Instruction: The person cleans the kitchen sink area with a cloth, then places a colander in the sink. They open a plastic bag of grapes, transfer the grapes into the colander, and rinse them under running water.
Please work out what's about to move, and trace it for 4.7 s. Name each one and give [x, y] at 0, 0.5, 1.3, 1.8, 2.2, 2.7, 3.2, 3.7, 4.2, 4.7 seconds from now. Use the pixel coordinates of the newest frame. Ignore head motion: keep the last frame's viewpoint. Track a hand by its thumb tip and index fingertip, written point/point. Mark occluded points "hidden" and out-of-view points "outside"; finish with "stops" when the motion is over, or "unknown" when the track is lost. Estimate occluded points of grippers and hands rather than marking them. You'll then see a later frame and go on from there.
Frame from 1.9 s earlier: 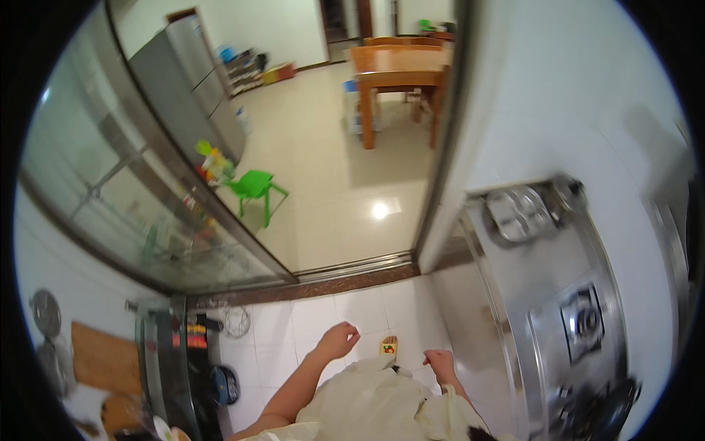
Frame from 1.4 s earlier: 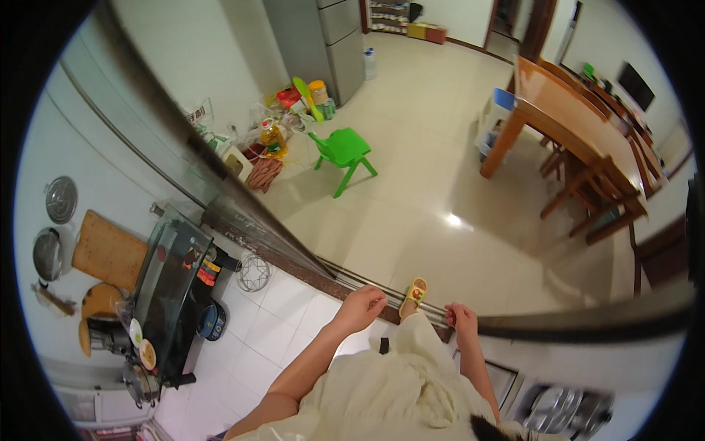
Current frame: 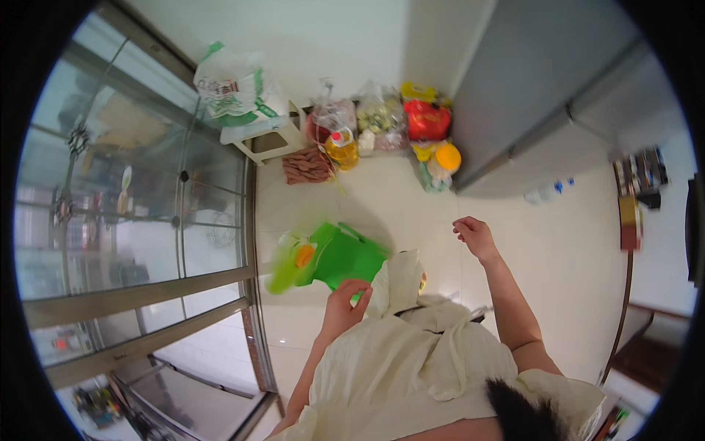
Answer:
handful of white flour: hidden hidden hidden hidden hidden hidden [271, 72] [280, 121] [259, 258] [182, 357]
left hand: [366, 291]/[366, 286] [346, 191]/[345, 188] [286, 151]/[287, 150] [284, 141]/[285, 139] [286, 139]/[286, 137] [290, 141]/[290, 140] [313, 166]/[309, 164] [441, 345]/[437, 343] [390, 395]/[389, 391] outside/[303, 439]
right hand: [457, 227]/[453, 228] [377, 114]/[379, 117] [265, 105]/[266, 105] [272, 107]/[276, 106] [277, 104]/[281, 104] [274, 100]/[277, 102] [261, 70]/[265, 69] [261, 114]/[273, 112] [236, 257]/[252, 253] [168, 353]/[175, 354]

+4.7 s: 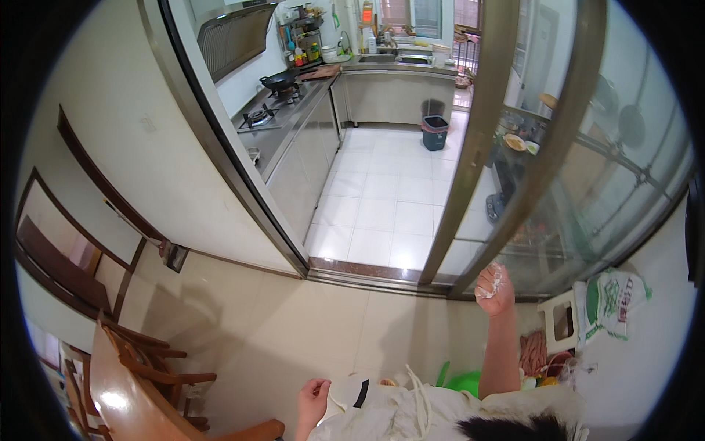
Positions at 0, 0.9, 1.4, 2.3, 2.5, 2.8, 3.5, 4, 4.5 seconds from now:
handful of white flour: [491, 283] [420, 111] [409, 67] [397, 47] [387, 48] [385, 55] [380, 64] stops
left hand: [327, 383]/[328, 382] [346, 132]/[348, 134] [346, 104]/[349, 105] [363, 65]/[364, 66] [363, 62]/[365, 63] [365, 61]/[367, 62] [366, 60]/[366, 61] [396, 50]/[398, 47] [400, 52]/[401, 51]
right hand: [496, 262]/[499, 278] [438, 122]/[438, 125] [422, 75]/[422, 77] [403, 55]/[404, 56] [390, 57]/[391, 57] [386, 65]/[387, 64] [383, 73]/[386, 75] [388, 75]/[388, 78] [392, 74]/[392, 77]

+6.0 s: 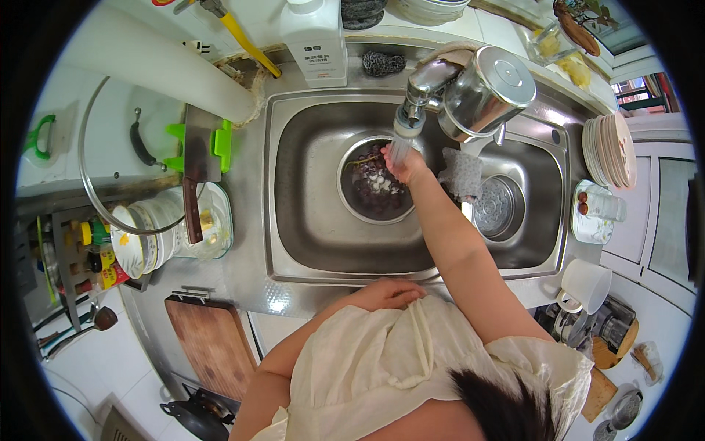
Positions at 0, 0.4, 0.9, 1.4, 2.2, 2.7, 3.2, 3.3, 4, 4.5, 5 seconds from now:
bunch of purple grapes: [376, 181] [376, 181] [376, 181] [376, 181] [376, 181] [376, 184] [376, 181] [376, 179] [379, 176] [382, 178] [391, 178]
left hand: [415, 295]/[421, 293] [392, 297]/[392, 297] [385, 269]/[386, 264] [372, 253]/[372, 247] [362, 223]/[362, 219] [365, 174]/[362, 158] [364, 174]/[364, 175] [367, 174]/[370, 177] [370, 172]/[373, 175] [375, 174]/[378, 178] [382, 177]/[385, 183]
right hand: [396, 143]/[388, 144] [398, 155]/[393, 154] [381, 172]/[390, 166] [377, 168]/[388, 165] [382, 161]/[385, 161] [392, 169]/[387, 164] [384, 169]/[386, 167] [380, 165]/[381, 167] [384, 160]/[384, 164] [391, 160]/[390, 162] [397, 156]/[386, 161]

